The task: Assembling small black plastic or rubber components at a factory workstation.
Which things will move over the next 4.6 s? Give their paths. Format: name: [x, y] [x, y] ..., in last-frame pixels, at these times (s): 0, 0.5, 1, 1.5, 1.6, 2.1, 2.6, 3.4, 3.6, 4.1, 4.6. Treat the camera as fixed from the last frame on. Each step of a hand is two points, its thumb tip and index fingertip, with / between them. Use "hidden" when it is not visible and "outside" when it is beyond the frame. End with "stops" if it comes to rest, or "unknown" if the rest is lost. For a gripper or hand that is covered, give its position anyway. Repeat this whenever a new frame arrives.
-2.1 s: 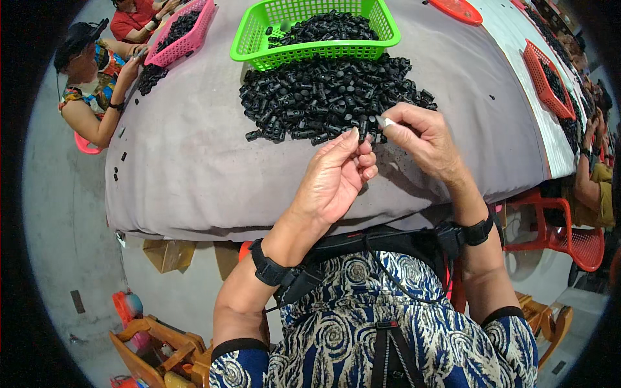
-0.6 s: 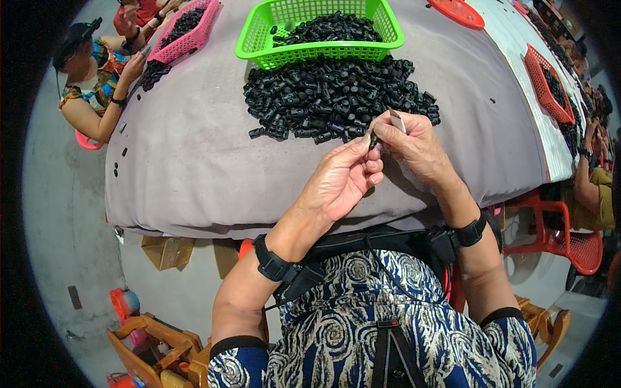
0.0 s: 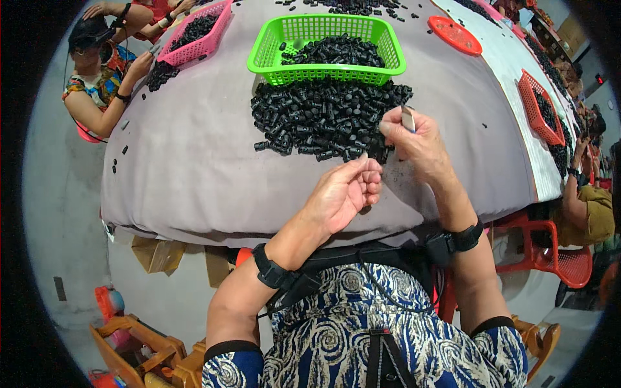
small trimming knife with white wrapped handle: [408, 120] [420, 76] [414, 147] [410, 151] stops
small black cylindrical component: hidden [402, 152] [403, 150] [382, 160] [382, 162] [384, 163] [384, 169] [382, 158] [381, 159] stops
left hand: [362, 156]/[375, 168] [349, 147]/[358, 153] [352, 150]/[359, 157] [372, 159]/[385, 157] [373, 161]/[387, 158] [373, 163]/[383, 162] [372, 163]/[380, 167] [368, 163]/[374, 160] [368, 163]/[375, 162] stops
right hand: [386, 127]/[386, 133] [401, 79]/[403, 81] [404, 159]/[412, 145] [382, 170]/[383, 151] [382, 174]/[382, 153] [380, 173]/[378, 155] [387, 157]/[383, 161] [380, 161]/[379, 158] [382, 160]/[381, 160] [386, 155]/[383, 161] [387, 155]/[383, 161]

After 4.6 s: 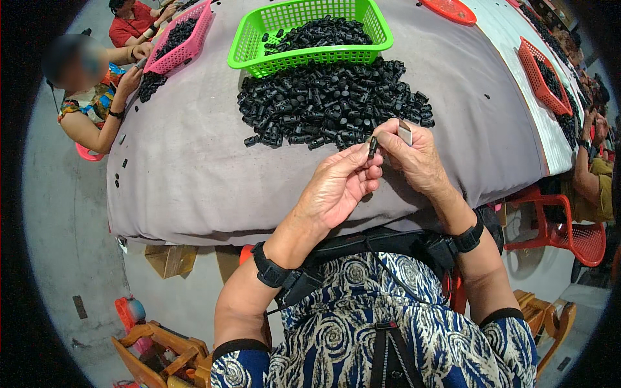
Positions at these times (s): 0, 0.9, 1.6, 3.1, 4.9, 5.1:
small trimming knife with white wrapped handle: [405, 134] [402, 134] [375, 145] [377, 148] [386, 142] [381, 147]
left hand: [363, 148]/[372, 150] [362, 148]/[371, 150] [350, 140]/[359, 140] [352, 142]/[358, 142] [357, 144]/[365, 145] [356, 144]/[363, 145]
right hand: [380, 137]/[378, 144] [377, 137]/[374, 145] [375, 147]/[372, 143] [376, 151]/[375, 149] [386, 144]/[385, 143] [382, 150]/[381, 148]

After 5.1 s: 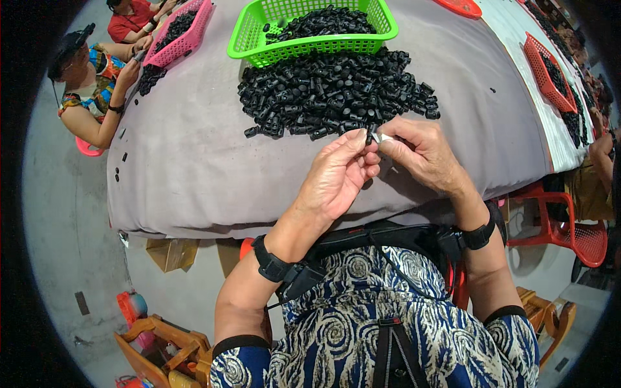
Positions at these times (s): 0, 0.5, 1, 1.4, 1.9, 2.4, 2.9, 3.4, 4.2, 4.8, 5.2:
small trimming knife with white wrapped handle: [385, 139] [391, 130] [383, 139] [397, 132] [406, 102] [400, 82] [396, 128] [403, 132] [409, 131] stops
small black cylindrical component: [370, 135] [372, 134] [368, 138] [375, 136] [385, 107] hidden hidden hidden hidden hidden hidden
small black cylindrical component: hidden hidden hidden hidden hidden hidden [379, 129] [379, 135] [381, 140] [382, 146] [381, 148]
right hand: [386, 141]/[385, 139] [389, 134]/[389, 133] [384, 142]/[383, 139] [383, 136]/[383, 131] [387, 111]/[389, 116] [380, 94]/[388, 93] [385, 138]/[391, 121] [384, 144]/[388, 127] [381, 146]/[377, 138] [390, 129]/[380, 134] [386, 132]/[380, 139]

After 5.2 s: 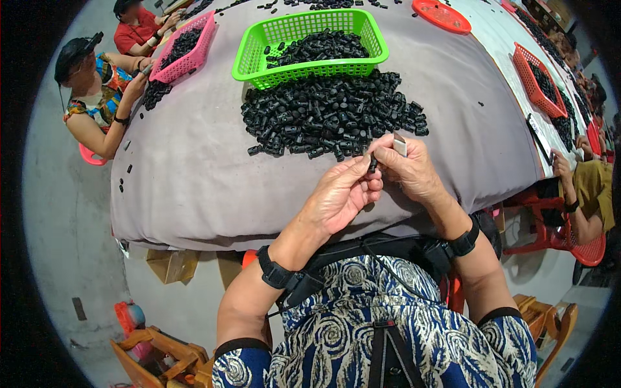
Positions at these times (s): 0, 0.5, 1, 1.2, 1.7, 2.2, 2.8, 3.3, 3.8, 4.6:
small trimming knife with white wrapped handle: [400, 145] [397, 146] [398, 149] [400, 147] [399, 145] [379, 157] [381, 160] [386, 152] [379, 161] [379, 163]
left hand: [364, 157]/[373, 161] [369, 164]/[371, 159] [361, 159]/[368, 154] [362, 158]/[369, 155] [361, 156]/[371, 157] [355, 153]/[365, 152] [357, 155]/[366, 156] stops
right hand: [377, 150]/[372, 156] [376, 148]/[375, 160] [372, 156]/[372, 152] [376, 154]/[373, 155] [376, 153]/[373, 155] [377, 160]/[375, 155] [376, 164]/[378, 159] [384, 156]/[383, 153] [376, 168]/[378, 162] [377, 166]/[379, 163]

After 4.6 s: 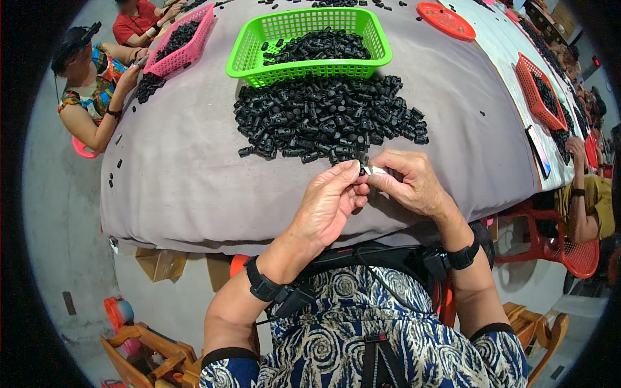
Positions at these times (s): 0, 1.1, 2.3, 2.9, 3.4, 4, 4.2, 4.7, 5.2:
small trimming knife with white wrapped handle: [376, 171] [394, 156] [374, 169] [373, 166] [377, 166] [376, 168] [375, 169] [392, 154] [391, 162]
right hand: [374, 174]/[376, 171] [372, 160]/[372, 168] [374, 171]/[376, 170] [373, 166]/[373, 166] [377, 169]/[377, 169] [374, 172]/[375, 171] [375, 172]/[375, 171] [380, 161]/[378, 151] [370, 164]/[368, 167]

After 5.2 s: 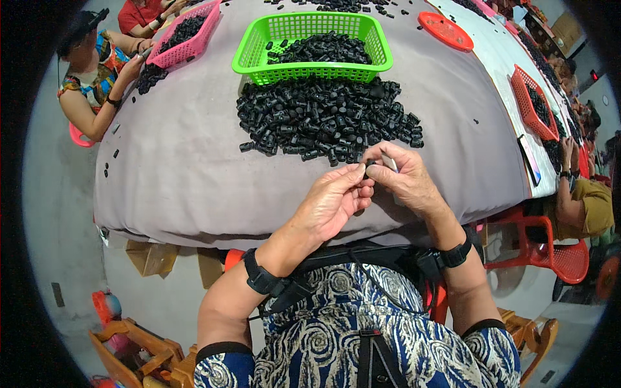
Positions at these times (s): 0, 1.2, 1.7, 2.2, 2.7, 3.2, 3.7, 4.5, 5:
small trimming knife with white wrapped handle: [389, 162] [380, 140] [387, 157] [383, 155] [392, 148] [391, 145] [392, 143] [393, 144] [390, 149]
small black cylindrical component: hidden [367, 143] [363, 161] [366, 158] [366, 156] [366, 161] [366, 158] [367, 161] [363, 157]
left hand: [358, 165]/[367, 170] [353, 164]/[362, 169] [346, 153]/[354, 158] [353, 159]/[361, 165] [353, 160]/[360, 163] [356, 162]/[364, 166] [355, 162]/[361, 161] [357, 161]/[363, 160] [352, 161]/[362, 162]
right hand: [369, 164]/[367, 166] [367, 150]/[372, 131] [370, 168]/[361, 154] [371, 164]/[360, 158] [366, 159]/[364, 152] [370, 146]/[363, 155] [374, 142]/[366, 153] [371, 144]/[374, 156] [368, 154]/[366, 151]

